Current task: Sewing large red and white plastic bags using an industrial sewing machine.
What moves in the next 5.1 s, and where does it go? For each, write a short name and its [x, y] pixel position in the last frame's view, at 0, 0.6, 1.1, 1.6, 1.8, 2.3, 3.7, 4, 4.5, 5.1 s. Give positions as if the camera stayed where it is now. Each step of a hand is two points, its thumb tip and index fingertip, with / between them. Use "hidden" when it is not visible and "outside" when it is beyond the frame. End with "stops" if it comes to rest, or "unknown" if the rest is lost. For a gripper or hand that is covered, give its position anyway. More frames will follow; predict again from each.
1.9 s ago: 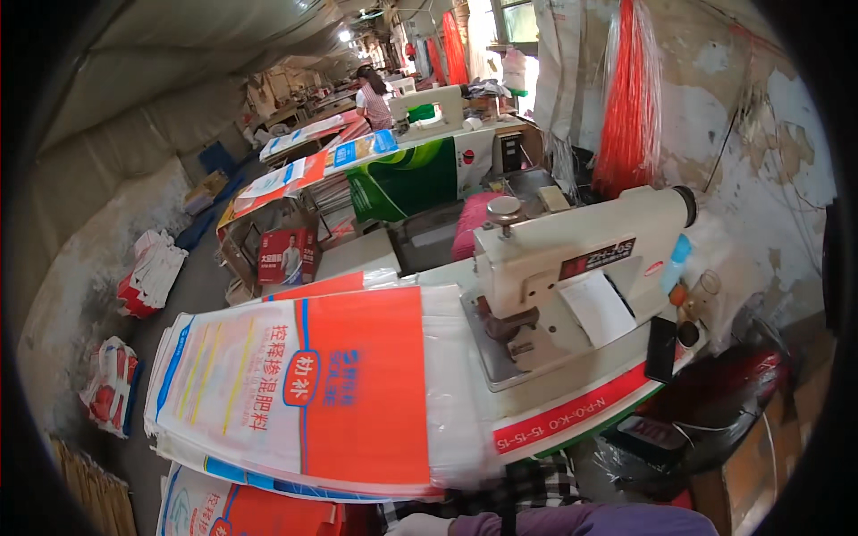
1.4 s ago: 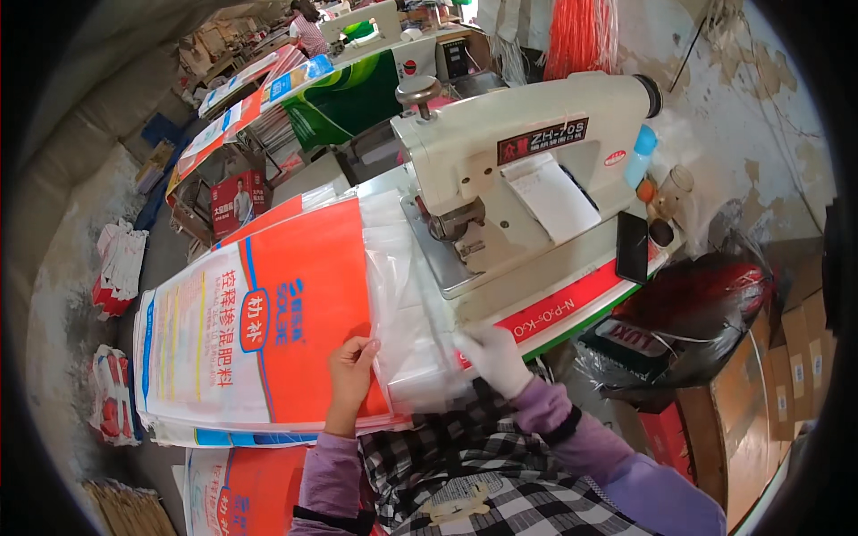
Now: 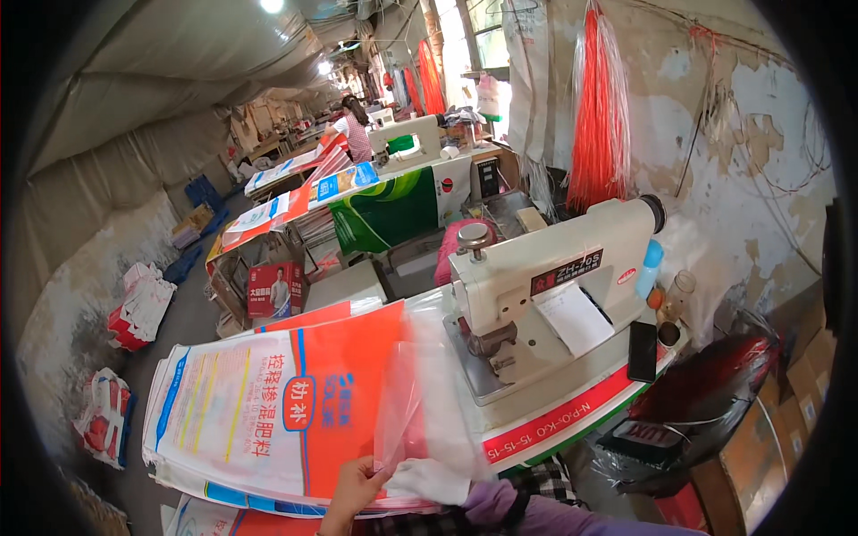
red and white plastic bag: [295, 409] [279, 447] [285, 449] [242, 476] [270, 457] [404, 443] [364, 391] [361, 421] [358, 389] [357, 409]
left hand: [384, 463]/[381, 473] outside outside [189, 496]/[174, 487] [217, 340]/[224, 327] [444, 348]/[455, 349] [471, 480]/[472, 476] [460, 518]/[454, 512] [447, 459]/[448, 460] [441, 482]/[447, 476]
right hand: [400, 481]/[394, 479] [365, 432]/[365, 415] [409, 422]/[403, 409] [343, 481]/[331, 473] [381, 495]/[370, 472] [532, 484]/[534, 472] [470, 480]/[469, 458] [480, 465]/[490, 443] [477, 403]/[486, 378] [490, 465]/[486, 438]

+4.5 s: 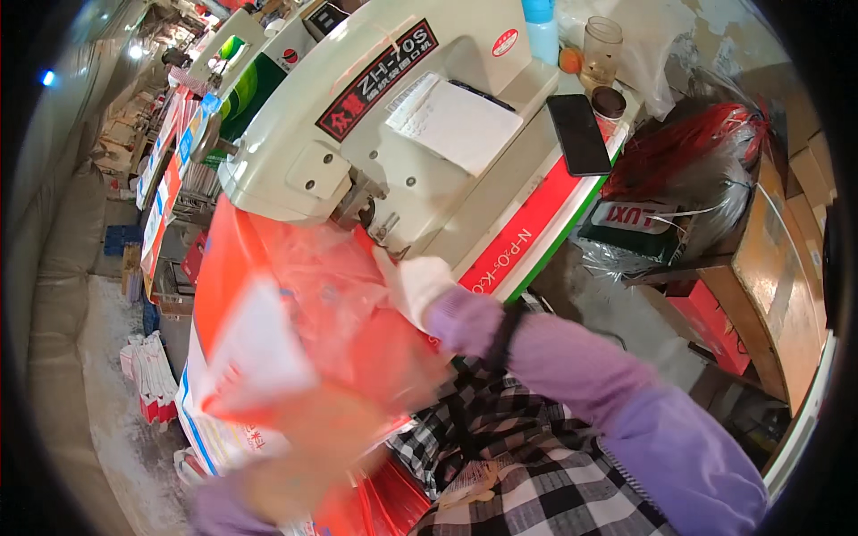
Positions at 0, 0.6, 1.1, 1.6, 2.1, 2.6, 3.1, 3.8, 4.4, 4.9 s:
red and white plastic bag: [288, 328] [269, 373] [229, 439] [223, 373] [297, 299] [236, 343] [207, 433] [217, 389] [226, 393] [256, 339]
left hand: [359, 404]/[361, 402] [387, 409]/[396, 394] [431, 412]/[423, 414] [345, 391]/[364, 365] [314, 375]/[296, 324] [104, 418]/[97, 402] [329, 299]/[309, 273] [364, 285]/[366, 273] [480, 407]/[485, 381] [296, 430]/[290, 401]
right hand: [389, 287]/[387, 250] [436, 360]/[419, 325] [418, 345]/[420, 308] [433, 353]/[416, 302] [392, 279]/[382, 234] [364, 399]/[396, 377] [443, 438]/[472, 426] [456, 423]/[491, 423] [484, 388]/[500, 386] [401, 381]/[403, 361]

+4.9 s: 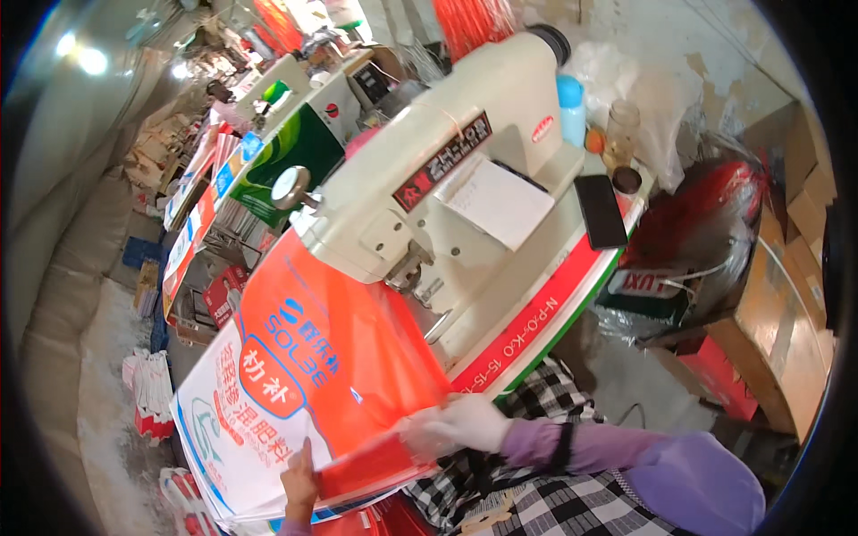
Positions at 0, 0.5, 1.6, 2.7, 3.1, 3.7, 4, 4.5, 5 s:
red and white plastic bag: [302, 375] [244, 452] outside outside stops
red and white plastic bag: [259, 317] [259, 317] [259, 317] [273, 419] [271, 420] [273, 446] [270, 474] [277, 472] [292, 472]
left hand: [308, 468]/[307, 440] [299, 532]/[296, 527] outside [321, 428]/[323, 428] [374, 422]/[363, 415] [332, 499]/[326, 507] outside outside [188, 370]/[194, 359]
right hand: [428, 428]/[430, 411] [262, 328]/[251, 285] [392, 504]/[374, 499] [417, 377]/[418, 366] [368, 440]/[367, 435] [371, 514]/[363, 506] [346, 363]/[345, 346] [376, 375]/[366, 364] [386, 451]/[359, 434]

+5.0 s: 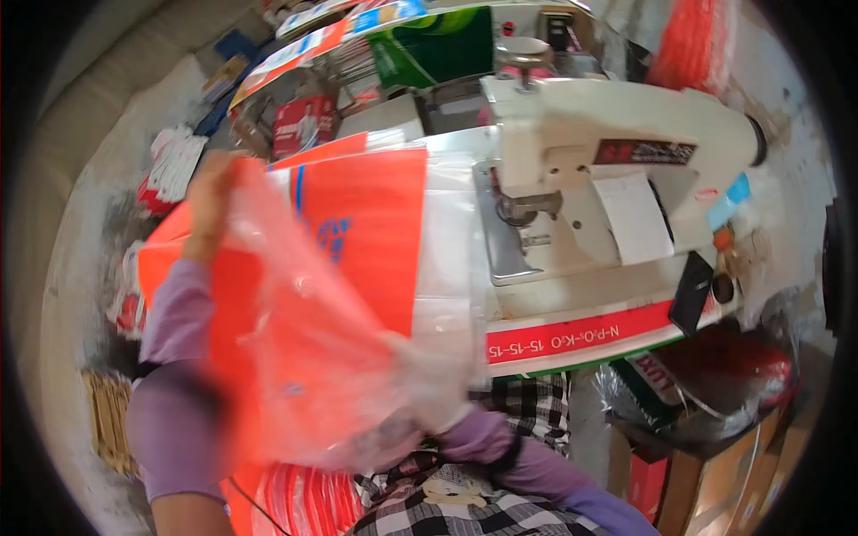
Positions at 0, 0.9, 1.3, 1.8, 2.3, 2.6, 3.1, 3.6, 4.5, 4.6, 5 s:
red and white plastic bag: [282, 335] [393, 257] [366, 235] [393, 269] [392, 301] [410, 238] [395, 261] [405, 246] [379, 281] [381, 287] [358, 292]
left hand: [233, 164]/[246, 157] [475, 334]/[502, 314] [376, 345]/[370, 345] [491, 383]/[496, 380] [441, 426]/[453, 418] [375, 238]/[368, 238] [466, 436]/[453, 423] [481, 428]/[507, 418] [280, 359]/[290, 318] [474, 416]/[533, 390] [473, 276]/[478, 245]
right hand: [397, 369]/[383, 336] [515, 381]/[510, 361] [483, 287]/[488, 268] [475, 362]/[476, 329] [486, 401]/[508, 354] [499, 316]/[507, 284] [495, 307]/[512, 266] [490, 264]/[510, 227] [442, 404]/[436, 388] [444, 414]/[445, 410] [462, 409]/[479, 426]

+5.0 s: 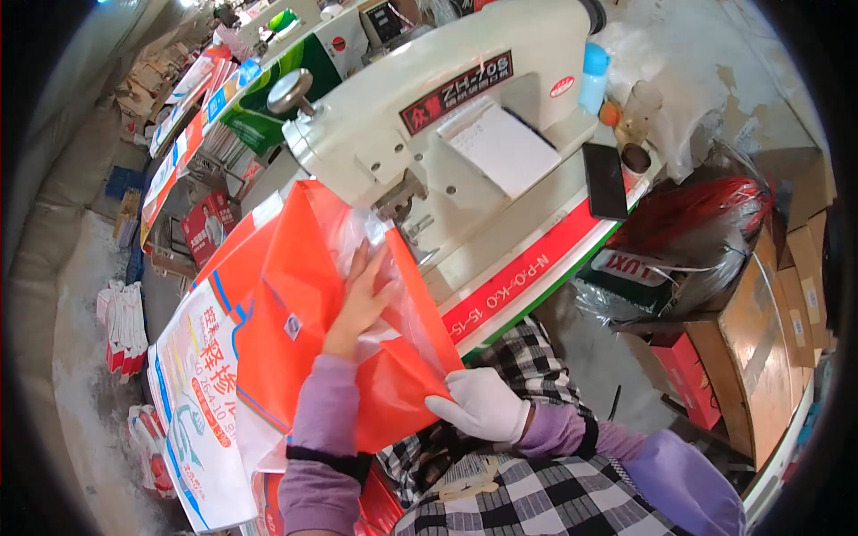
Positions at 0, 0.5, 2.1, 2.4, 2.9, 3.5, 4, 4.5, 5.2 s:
red and white plastic bag: [295, 348] [316, 296] outside [240, 533] stops
red and white plastic bag: [235, 248] [235, 248] [235, 248] [235, 248] [247, 346] [245, 353] [245, 351] [247, 354] [249, 401]
left hand: [396, 280]/[387, 250] [278, 434]/[265, 401] outside [339, 521]/[315, 515] [361, 324]/[367, 326] [365, 337]/[369, 335] [301, 357]/[307, 356] [341, 394]/[331, 388] [305, 512]/[303, 505]
right hand: [433, 403]/[463, 409] [441, 338]/[446, 340] [348, 454]/[343, 448] [390, 468]/[381, 460] [381, 310]/[401, 309] [357, 318]/[373, 334] [363, 320]/[368, 288] [352, 388]/[342, 384] [307, 379]/[313, 373]

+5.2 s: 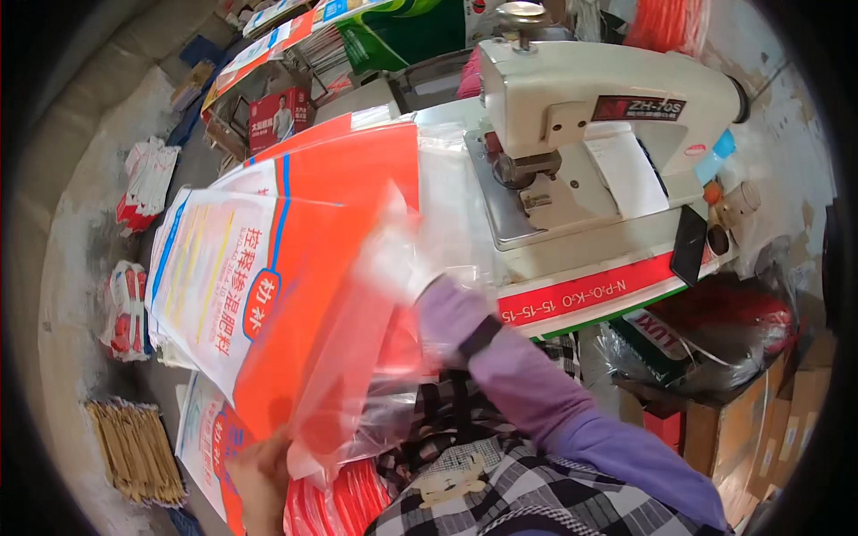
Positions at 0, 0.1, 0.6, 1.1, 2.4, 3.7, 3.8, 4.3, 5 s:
red and white plastic bag: [275, 301] [277, 307] [281, 311] [263, 345] [363, 204] [374, 203] [364, 213] [372, 238] [392, 190]
left hand: [285, 443]/[286, 434] [293, 453]/[294, 442] [301, 450]/[294, 454] [172, 202]/[180, 189] [431, 331]/[436, 327] [416, 337]/[430, 325] [416, 344]/[428, 332] [484, 429]/[478, 425] [448, 198]/[507, 161]
right hand: [348, 302]/[355, 299] [411, 239]/[423, 223] [424, 240]/[422, 232] [371, 364]/[361, 334] [448, 297]/[439, 281] [495, 269]/[504, 227] [492, 259]/[500, 220] [499, 283]/[518, 242] [503, 239]/[518, 200]

